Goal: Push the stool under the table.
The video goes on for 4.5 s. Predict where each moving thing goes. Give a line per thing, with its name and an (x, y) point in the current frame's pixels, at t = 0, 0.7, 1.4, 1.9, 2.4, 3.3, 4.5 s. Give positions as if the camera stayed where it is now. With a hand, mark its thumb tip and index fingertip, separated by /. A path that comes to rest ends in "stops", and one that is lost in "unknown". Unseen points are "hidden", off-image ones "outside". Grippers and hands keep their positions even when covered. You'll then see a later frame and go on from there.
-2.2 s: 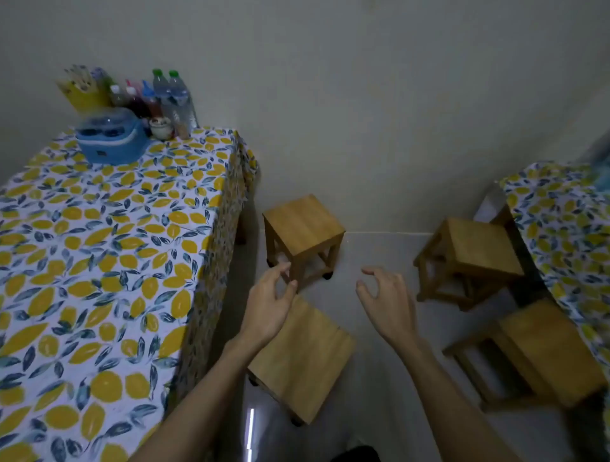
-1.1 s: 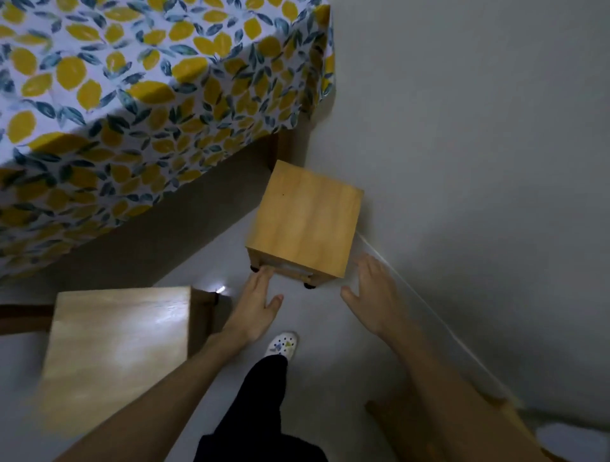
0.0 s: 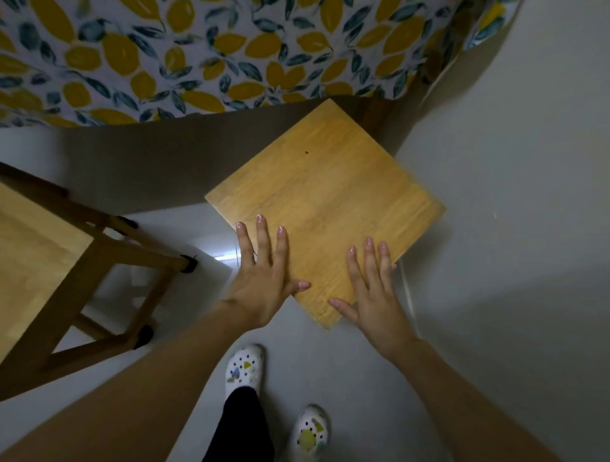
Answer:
wooden stool on casters: (324, 205) (314, 131) (319, 130) (319, 130) (319, 130) (319, 130) hidden
wooden stool on casters: (57, 276) (57, 276) (57, 276) (57, 276) (13, 258) outside hidden
left hand: (306, 278)/(276, 225) (280, 126)/(259, 86) (231, 129)/(209, 101) (7, 307)/outside outside outside unknown
right hand: (327, 294)/(352, 255) (297, 149)/(320, 124) (288, 119)/(306, 89) (136, 253)/(126, 212) outside (9, 192)/outside unknown

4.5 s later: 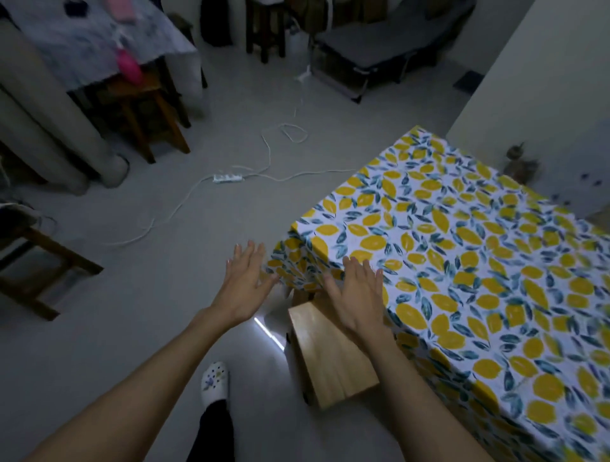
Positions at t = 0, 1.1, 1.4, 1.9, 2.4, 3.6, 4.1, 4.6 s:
left hand: (276, 271)/(259, 241) (309, 56)/(314, 51) (334, 36)/(340, 33) (402, 23)/(412, 22) (476, 37)/(486, 38) outside (605, 204)/outside (576, 235)/(591, 249)
right hand: (328, 271)/(347, 256) (341, 50)/(362, 61) (363, 43)/(381, 50) (420, 41)/(437, 59) (497, 51)/(512, 60) outside (596, 203)/(588, 221) (572, 234)/(572, 249)

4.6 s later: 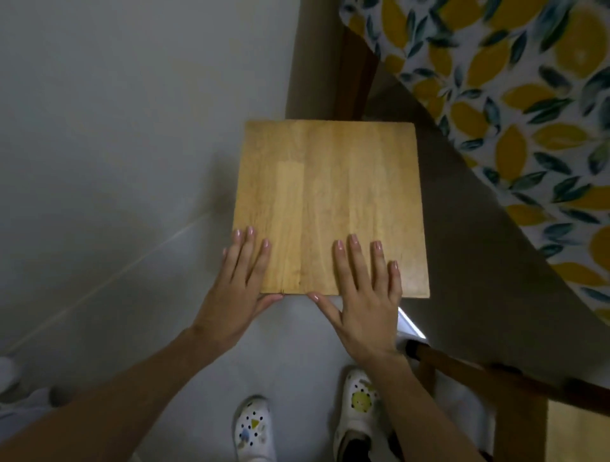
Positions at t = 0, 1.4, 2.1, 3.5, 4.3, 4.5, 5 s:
wooden stool on casters: (332, 208) (384, 141) (384, 141) (384, 141) (384, 141) (384, 141) (384, 122)
wooden stool on casters: (553, 424) (553, 424) (551, 460) (562, 324) (536, 344) (536, 361) (536, 361)
left hand: (282, 292)/(263, 247) (445, 327)/(435, 277) outside outside outside (600, 339)/outside (358, 123)/(375, 95)
right hand: (314, 291)/(342, 248) (517, 349)/(562, 315) outside outside outside outside (365, 179)/(413, 161)

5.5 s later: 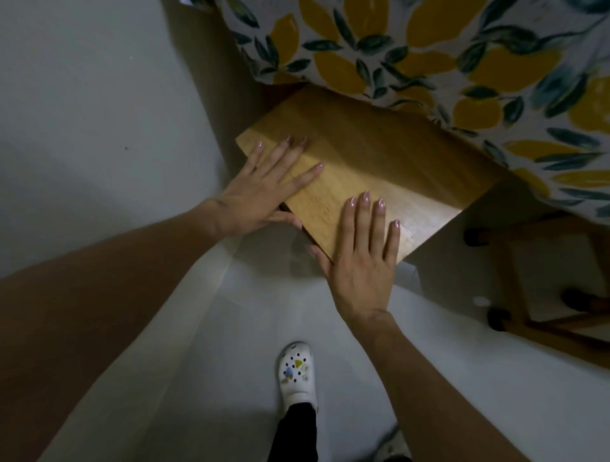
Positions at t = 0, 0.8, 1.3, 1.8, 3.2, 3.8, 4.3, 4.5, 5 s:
wooden stool on casters: (367, 171) (373, 213) (371, 189) (364, 170) (401, 203) stops
wooden stool on casters: (558, 286) (558, 286) (558, 286) (558, 286) outside outside outside outside outside
left hand: (301, 221)/(317, 162) (367, 306)/(342, 246) (351, 264)/(339, 207) (339, 219)/(337, 161) outside outside outside outside outside
right hand: (316, 242)/(358, 203) (392, 313)/(407, 260) (376, 275)/(400, 218) (361, 232)/(391, 182) outside outside outside outside outside

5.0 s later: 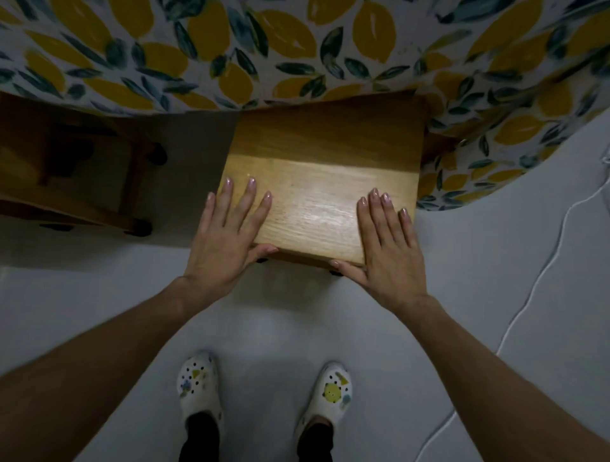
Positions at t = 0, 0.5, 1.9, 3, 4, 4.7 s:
wooden stool on casters: (324, 176) (345, 160) (370, 126) hidden hidden hidden
left hand: (276, 241)/(264, 198) (314, 204)/(299, 165) (312, 150)/(318, 109) unknown
right hand: (334, 256)/(366, 202) (369, 213)/(393, 161) (411, 149)/(461, 94) unknown

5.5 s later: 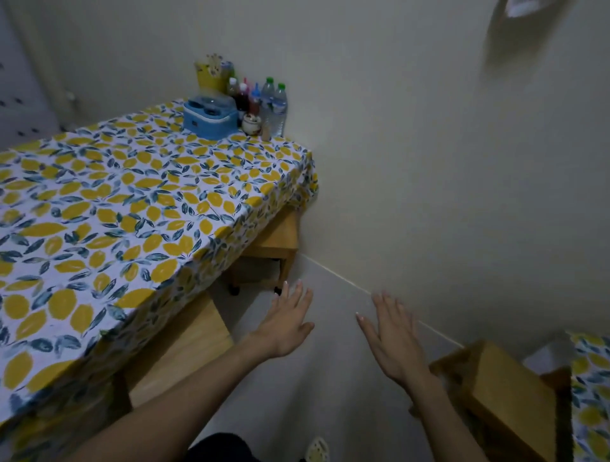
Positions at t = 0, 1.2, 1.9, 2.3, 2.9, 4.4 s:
wooden stool on casters: (272, 243) (272, 243) (276, 232) (277, 233) (287, 242) (283, 242)
left hand: (312, 318)/(309, 284) (290, 239)/(278, 231) (279, 246)/(271, 238) (284, 248)/(276, 240) (306, 257)/(297, 249) (303, 253)/(289, 246)
right hand: (361, 313)/(377, 290) (305, 228)/(300, 218) (287, 251)/(282, 239) (292, 252)/(285, 240) (316, 246)/(307, 238) (310, 245)/(300, 233)

